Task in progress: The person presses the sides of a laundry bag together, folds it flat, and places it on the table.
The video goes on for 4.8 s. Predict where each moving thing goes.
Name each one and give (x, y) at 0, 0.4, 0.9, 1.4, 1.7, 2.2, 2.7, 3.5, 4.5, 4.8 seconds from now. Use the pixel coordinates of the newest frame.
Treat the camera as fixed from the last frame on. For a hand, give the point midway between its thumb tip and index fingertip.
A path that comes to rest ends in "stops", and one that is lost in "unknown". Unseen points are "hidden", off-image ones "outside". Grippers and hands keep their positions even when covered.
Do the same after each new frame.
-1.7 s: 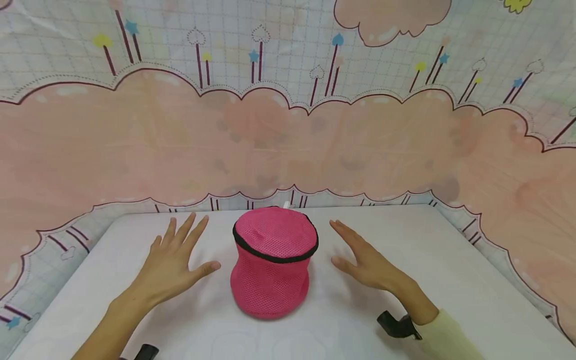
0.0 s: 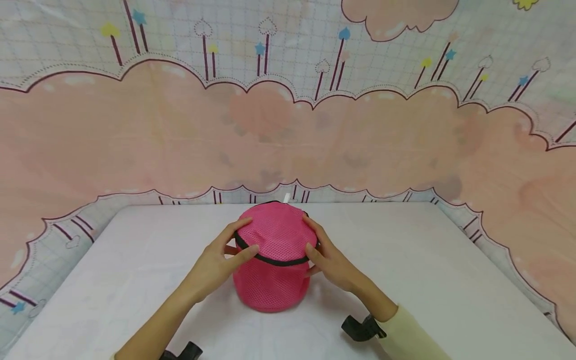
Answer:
pink mesh laundry bag: (274, 256) (272, 257) (271, 259) (271, 261) (272, 262) (272, 262) (272, 264) stops
left hand: (250, 233) (247, 237) (248, 238) (252, 244) (252, 247) (253, 252) (254, 255) (255, 259) stops
right hand: (296, 233) (292, 236) (289, 241) (287, 246) (287, 247) (286, 250) (287, 252) (286, 256) stops

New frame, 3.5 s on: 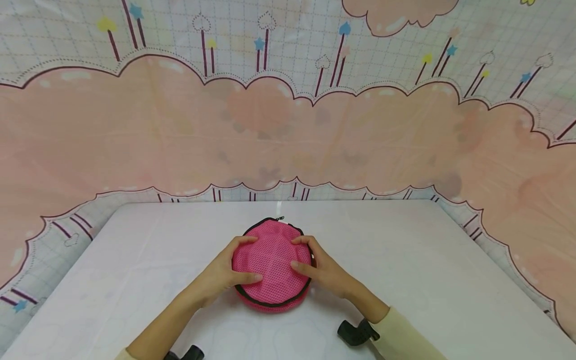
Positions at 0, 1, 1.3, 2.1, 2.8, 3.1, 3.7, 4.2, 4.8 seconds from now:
left hand: (254, 256) (255, 259) (255, 258) (245, 247) (260, 257) (265, 261) (267, 267) (270, 270) (270, 272)
right hand: (285, 253) (284, 255) (285, 254) (295, 239) (282, 249) (279, 252) (278, 257) stops

